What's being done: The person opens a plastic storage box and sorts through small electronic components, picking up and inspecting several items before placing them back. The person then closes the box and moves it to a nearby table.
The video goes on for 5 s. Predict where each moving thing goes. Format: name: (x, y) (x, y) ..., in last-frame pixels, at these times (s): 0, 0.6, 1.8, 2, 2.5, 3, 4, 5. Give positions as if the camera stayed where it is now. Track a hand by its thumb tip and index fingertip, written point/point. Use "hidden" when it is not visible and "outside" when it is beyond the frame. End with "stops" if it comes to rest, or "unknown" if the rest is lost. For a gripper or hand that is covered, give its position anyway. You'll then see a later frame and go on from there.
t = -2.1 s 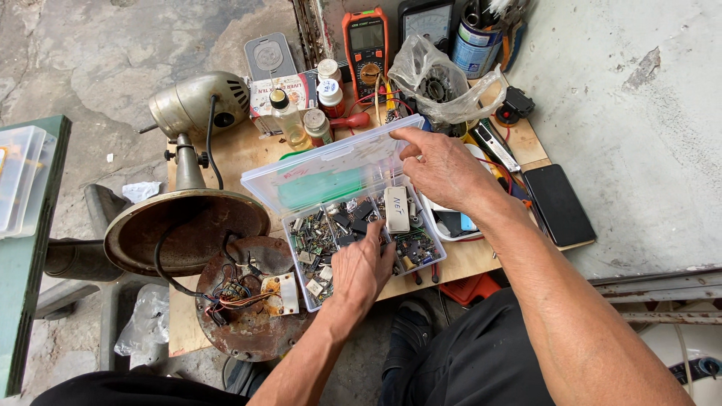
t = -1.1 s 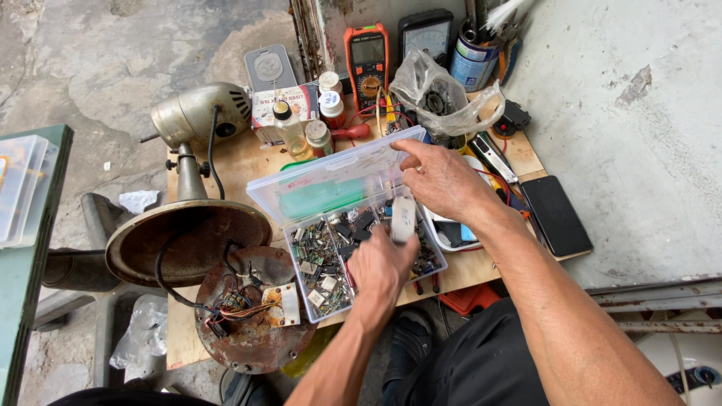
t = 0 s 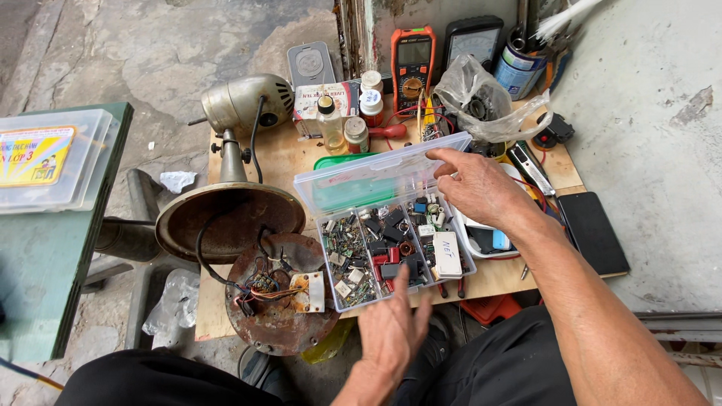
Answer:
clear compartment box of components: (390, 235) (391, 236) (392, 239) (390, 243) (382, 251) (392, 243) (391, 245) (387, 239)
left hand: (427, 295)/(399, 264) (402, 263)/(383, 244) (373, 279)/(372, 274) (314, 283)/(330, 289) (328, 307)/(352, 286) (321, 315)/(315, 279) (335, 286)/(338, 308) (306, 272)/(333, 284)
right hand: (447, 182)/(427, 156) (443, 184)/(421, 159) (464, 178)/(444, 185) (450, 175)/(453, 157) (443, 238)/(450, 219) (436, 278)/(430, 285) (415, 263)/(409, 267) (453, 270)/(459, 247)

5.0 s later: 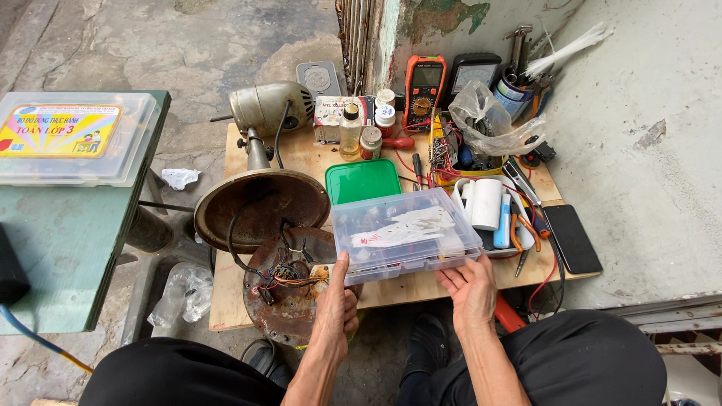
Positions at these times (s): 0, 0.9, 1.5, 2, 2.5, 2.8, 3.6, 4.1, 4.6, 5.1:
left hand: (343, 255)/(362, 271) (346, 262)/(357, 278) (348, 263)/(342, 293) (347, 266)/(353, 282) (346, 266)/(354, 284) (334, 257)/(340, 311) (353, 273)/(364, 286) (355, 277)/(367, 291) stops
right hand: (468, 263)/(470, 244) (466, 262)/(470, 253) (468, 247)/(462, 249) (466, 239)/(462, 239) (467, 251)/(465, 248) (512, 217)/(481, 215) (469, 195)/(455, 192) (447, 193)/(446, 205) (446, 206)/(442, 205) (443, 208)/(437, 206)

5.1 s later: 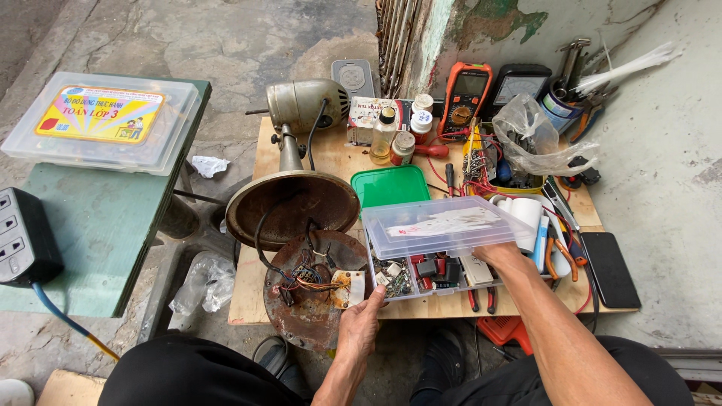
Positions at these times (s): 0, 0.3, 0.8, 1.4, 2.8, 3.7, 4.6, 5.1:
clear compartment box of components: (435, 248) (440, 248) (439, 255) (437, 254) (446, 257) (421, 308) (283, 178) (197, 120)
left hand: (380, 284)/(390, 303) (377, 284)/(390, 301) (350, 278)/(385, 307) (382, 280)/(378, 295) (382, 275)/(370, 307) (380, 255)/(387, 273) (164, 176)/(129, 173) (109, 189)/(115, 172)
right hand: (475, 224)/(468, 221) (485, 222)/(476, 218) (548, 276)/(535, 257) (505, 267)/(499, 274) (461, 264)/(449, 263) (471, 271)/(447, 254) (362, 141)/(354, 132) (282, 97)/(288, 88)

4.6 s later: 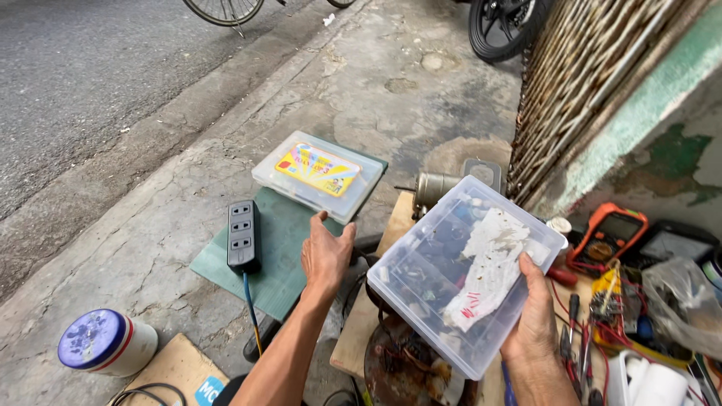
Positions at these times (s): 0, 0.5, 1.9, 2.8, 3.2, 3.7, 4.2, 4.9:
clear compartment box of components: (467, 271) (424, 214) (461, 219) (388, 172) (355, 177) stops
clear box with yellow label: (317, 175) (317, 175) (320, 177) (244, 102) (284, 148) (310, 163) (522, 305) (573, 369)
left hand: (350, 226)/(322, 214) (302, 219)/(307, 207) (278, 162)/(247, 166) (179, 112)/(178, 131) (213, 172)/(206, 174) (238, 190)/(229, 182) (442, 308)/(428, 281) (514, 352)/(490, 334)
right hand: (526, 258)/(511, 243) (468, 202)/(465, 192) (506, 216)/(503, 201) (413, 177)/(415, 189) (328, 189)/(326, 202) (302, 233)/(304, 235) (540, 400)/(533, 387) outside

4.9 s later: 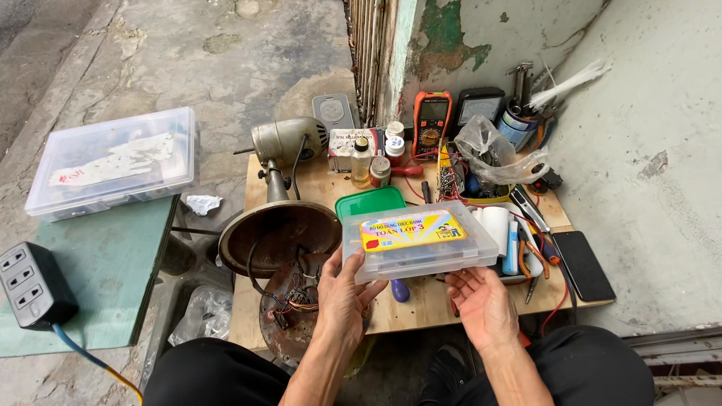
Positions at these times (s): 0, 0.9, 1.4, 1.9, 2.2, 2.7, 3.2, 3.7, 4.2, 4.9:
clear box with yellow label: (417, 240) (405, 248) (401, 245) (405, 241) (409, 241) (406, 231) (396, 224) (402, 230) (403, 222) (396, 229)
white paper roll: (495, 227) (495, 227) (495, 227) (495, 227) (495, 227) (495, 227) (494, 223) (492, 219) (558, 192) (551, 185)
left hand: (358, 252)/(346, 246) (362, 291)/(343, 288) (368, 275)/(381, 285) (372, 267)/(386, 280) (374, 263)/(388, 281) (378, 253)/(393, 265) (367, 197)/(337, 191) (450, 237)/(440, 230) (449, 199)/(429, 185) (476, 225)/(475, 227)
right hand: (478, 268)/(466, 261) (444, 269)/(446, 274) (446, 258)/(447, 267) (454, 256)/(452, 266) (458, 252)/(454, 259) (462, 261)/(447, 260) (484, 233)/(502, 233) (488, 232)/(509, 227) (550, 205)/(573, 198) (526, 206)/(526, 223)

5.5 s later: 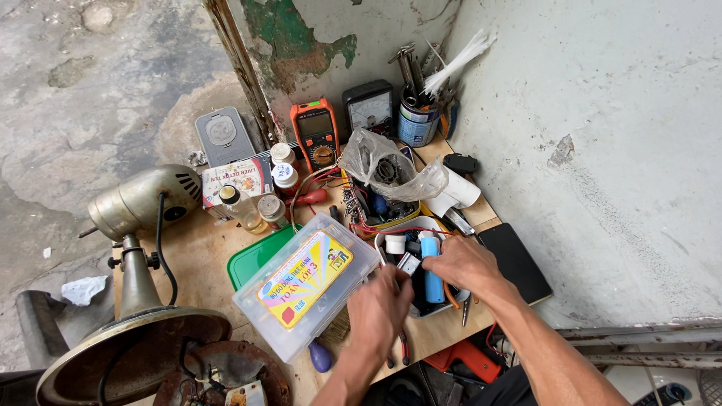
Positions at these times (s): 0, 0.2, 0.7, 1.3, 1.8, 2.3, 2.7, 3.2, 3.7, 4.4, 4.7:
light blue and white tube: (432, 268) (438, 251) (431, 235) (435, 232) (439, 230) (457, 221) (427, 244) (446, 221) (442, 229) (441, 228) (445, 224)
dark gray flat sheet: (416, 295) (431, 297) (382, 265) (413, 279) (405, 279) (379, 220) (416, 200) (407, 266) (399, 275) (395, 271) (400, 262)
clear plastic bag with black parts: (388, 168) (388, 168) (388, 168) (388, 168) (388, 168) (390, 168) (411, 160) (397, 131) (399, 152) (396, 96) (389, 153)
left hand: (402, 281)/(406, 283) (426, 327)/(421, 325) (386, 299)/(376, 302) (427, 321)/(408, 301) (383, 314)/(370, 292) (367, 184)/(363, 168) (400, 191)/(398, 140) (371, 122)/(379, 121) (377, 152)/(379, 150) (375, 88)/(385, 81) (375, 148)/(370, 153)
right hand: (430, 263)/(441, 272) (439, 250)/(456, 256) (434, 233)/(440, 241) (419, 270)/(432, 283) (410, 271)/(424, 280) (394, 228)/(395, 241) (427, 200)/(430, 213) (422, 261)/(427, 269) (413, 272)/(418, 285) (411, 265)/(413, 274) (410, 262)/(414, 270)

